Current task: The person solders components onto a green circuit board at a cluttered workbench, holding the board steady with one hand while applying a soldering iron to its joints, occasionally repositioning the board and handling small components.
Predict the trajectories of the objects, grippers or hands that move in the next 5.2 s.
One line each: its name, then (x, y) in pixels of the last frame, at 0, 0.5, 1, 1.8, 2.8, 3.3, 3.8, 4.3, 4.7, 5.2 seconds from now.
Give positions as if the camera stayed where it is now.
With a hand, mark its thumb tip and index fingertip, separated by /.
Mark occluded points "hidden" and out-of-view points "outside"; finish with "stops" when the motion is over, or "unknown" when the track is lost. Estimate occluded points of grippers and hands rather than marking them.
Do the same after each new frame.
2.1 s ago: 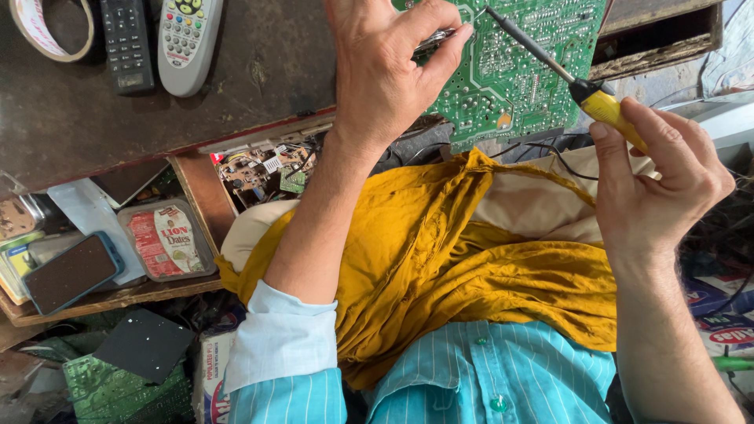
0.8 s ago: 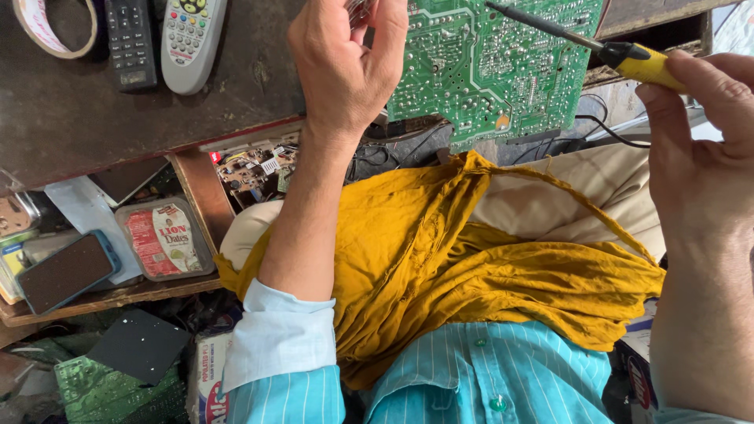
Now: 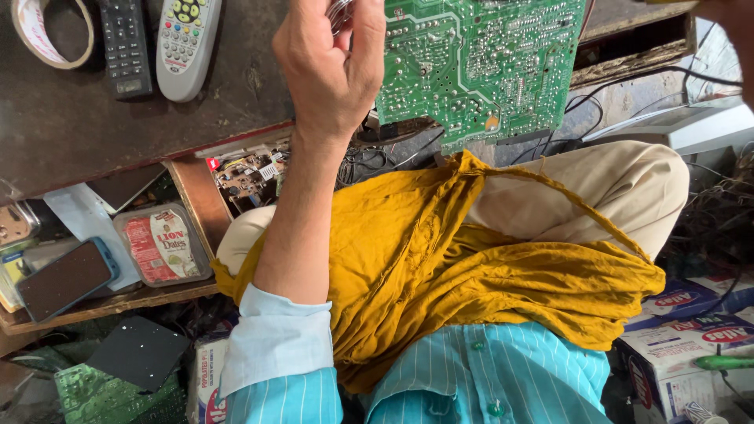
yellow-handled soldering iron: (641, 71) (658, 86) (602, 92) (622, 96) (624, 109) (646, 97) (643, 94) (595, 105) (573, 101) (569, 91)
coil of solder wire: (339, 14) (329, 10) (320, 5) outside outside (407, 2) (406, 22) (417, 14) (408, 19) (411, 18)
large green circuit board: (477, 52) (477, 52) (477, 52) (471, 48) (487, 60) (488, 60) (496, 60) stops
left hand: outside outside outside outside outside outside (423, 23)/(412, 19) (440, 9)/(428, 12) (428, 14)/(414, 15) (436, 10)/(421, 10)
right hand: (683, 17)/(702, 2) (584, 128)/(608, 140) (542, 124)/(571, 119) (555, 133)/(589, 122) (555, 142)/(586, 132) (591, 134)/(617, 121) (638, 147)/(673, 125) (611, 143)/(634, 123) (592, 136)/(616, 111) (587, 126)/(607, 102)

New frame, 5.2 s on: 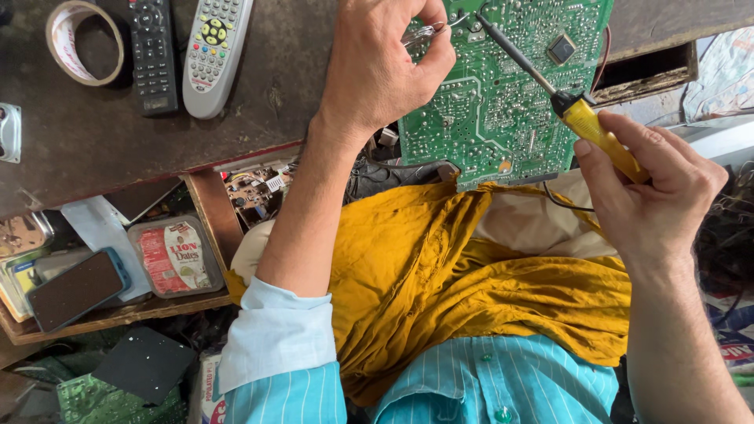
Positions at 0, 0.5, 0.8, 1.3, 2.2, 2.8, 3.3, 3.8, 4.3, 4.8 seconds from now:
yellow-handled soldering iron: (570, 108) (572, 107) (570, 108) (570, 107) (570, 108) (576, 108) (607, 99) (590, 113) (580, 109) (578, 109)
coil of solder wire: (418, 37) (422, 33) (424, 34) (424, 35) (427, 34) (422, 28) (421, 28) (438, 31) stops
left hand: (442, 30)/(428, 29) (444, 31)/(432, 31) (447, 31)/(434, 31) (446, 32)/(434, 30) (449, 31)/(437, 27) (447, 22)/(433, 22) (445, 24)/(433, 24) (463, 22)/(452, 29) (454, 23)/(444, 28) (458, 26)/(447, 32)
right hand: (588, 142)/(608, 120) (587, 141)/(608, 118) (586, 143)/(606, 113) (583, 142)/(603, 114) (585, 143)/(603, 114) (591, 141)/(613, 114) (614, 139)/(638, 114) (608, 152)/(630, 130) (598, 147)/(619, 123) (592, 144)/(611, 114)

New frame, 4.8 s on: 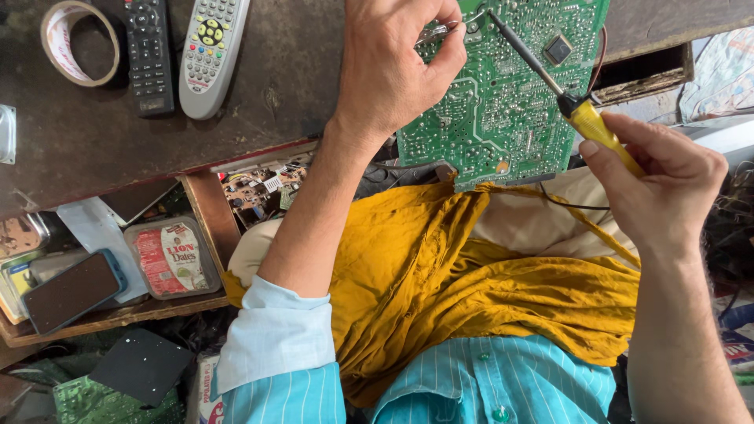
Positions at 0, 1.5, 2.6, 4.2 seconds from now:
yellow-handled soldering iron: (576, 110) hidden (601, 130) (740, 85)
coil of solder wire: (434, 34) outside (482, 211) hidden
left hand: (455, 26)/(445, 32) outside (516, 200)/(505, 194) outside/(339, 6)
right hand: (590, 144)/(609, 115) (739, 125)/(719, 132) (533, 185)/(560, 161) (705, 143)/(710, 168)

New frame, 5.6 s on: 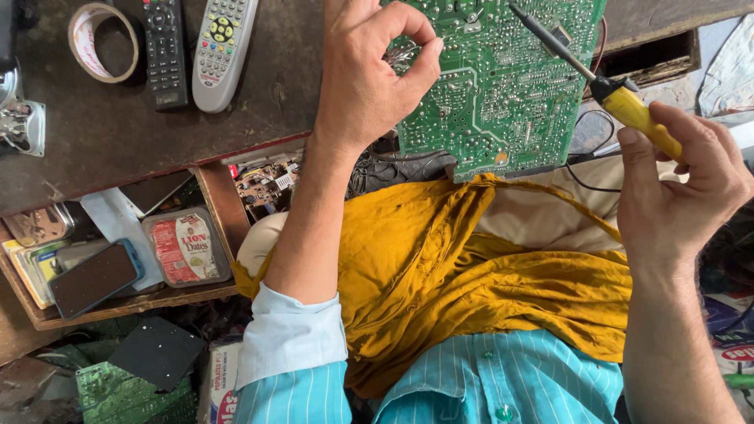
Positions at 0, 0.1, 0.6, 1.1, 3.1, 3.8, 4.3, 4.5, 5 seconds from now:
yellow-handled soldering iron: (611, 95) (611, 95) (597, 91) (594, 86) (737, 53) (611, 109) (671, 100) (655, 97) (602, 91)
coil of solder wire: (401, 55) (400, 55) (410, 54) (414, 51) hidden (361, 163) (381, 40) (409, 76) (414, 69)
left hand: (434, 42)/(419, 46) (438, 39)/(421, 44) (444, 39)/(426, 44) (448, 34)/(431, 42) unknown
right hand: (631, 149)/(652, 123) (628, 144)/(652, 121) (616, 132)/(638, 109) (614, 129)/(635, 104) (701, 112)/(709, 97) (585, 146)/(600, 137) (677, 139)/(705, 116) (666, 141)/(695, 123) (626, 132)/(643, 110)

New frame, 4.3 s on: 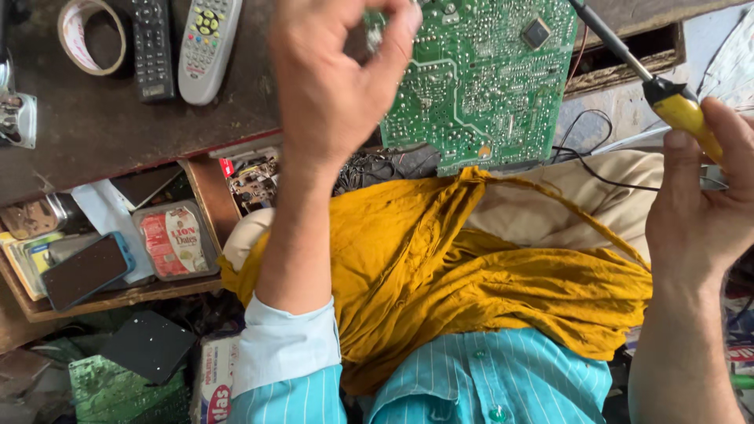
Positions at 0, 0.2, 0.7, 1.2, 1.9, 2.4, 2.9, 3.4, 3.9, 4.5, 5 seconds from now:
yellow-handled soldering iron: (668, 100) (652, 97) (599, 90) (590, 91) (587, 94) (588, 94) (591, 92) (650, 83) (595, 123) (616, 115) (607, 119)
coil of solder wire: (375, 38) (404, 74) (410, 68) (411, 66) (414, 65) (382, 49) (361, 39) (364, 35) (405, 76) (343, 138) (351, 178)
large green circuit board: (476, 66) (476, 66) (476, 66) (476, 66) (476, 66) (476, 66) (476, 66) (476, 66) (476, 66) (476, 66) (461, 79)
left hand: (410, 12)/(386, 23) (438, 53)/(421, 53) (436, 52)/(424, 51) (438, 47)/(426, 50) (438, 47)/(429, 49) (415, 21)/(400, 27) outside (399, 3)/(388, 5) (440, 55)/(420, 52) (370, 109)/(360, 103) (372, 158)/(366, 153)
right hand: (674, 140)/(703, 116) (663, 142)/(692, 123) (623, 132)/(640, 110) (612, 127)/(630, 108) (605, 123)/(626, 108) (610, 128)/(632, 109) (610, 125)/(631, 107) (651, 138)/(669, 116) (608, 162)/(631, 150) (582, 150)/(580, 144) (572, 155)/(568, 151)

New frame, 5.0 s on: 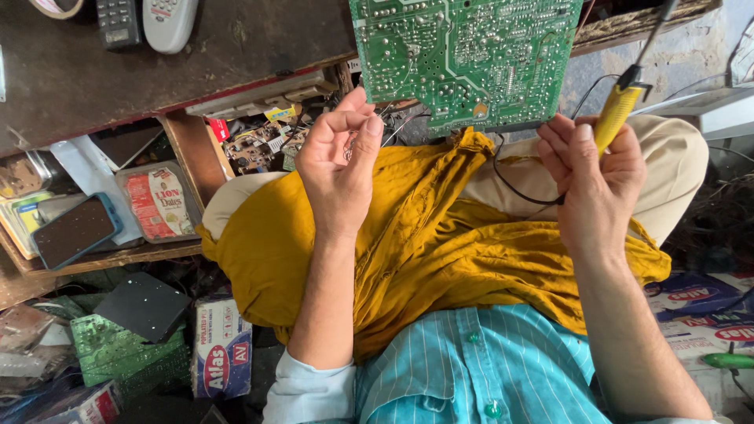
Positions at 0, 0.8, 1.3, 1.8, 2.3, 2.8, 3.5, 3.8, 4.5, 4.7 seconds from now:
yellow-handled soldering iron: (628, 86) (681, 53) (684, 39) (651, 96) (681, 102) (645, 133) (665, 124) (667, 141) (620, 54) (622, 45)
coil of solder wire: (351, 146) (346, 127) (342, 114) (391, 76) (418, 47) (443, 59) (455, 59) (436, 65) (373, 152) (367, 138)
large green circuit board: (465, 33) (476, 12) (468, 23) (492, 35) (492, 35) (492, 35) (492, 35) (492, 35) (492, 35) (463, 31)
left hand: (374, 125)/(367, 120) (377, 100)/(370, 95) (365, 85)/(359, 83) (423, 52)/(409, 55) (448, 39)/(433, 32) (463, 50)/(453, 41) (471, 52)/(460, 47) (459, 56)/(451, 48) (412, 116)/(403, 123) (404, 106)/(400, 106)
right hand: (587, 126)/(583, 121) (623, 96)/(618, 90) (625, 84)/(617, 79) (606, 134)/(629, 108) (659, 167)/(694, 144) (654, 186)/(686, 166) (679, 183)/(708, 160) (669, 192)/(700, 171) (612, 105)/(609, 99) (609, 90)/(604, 87)

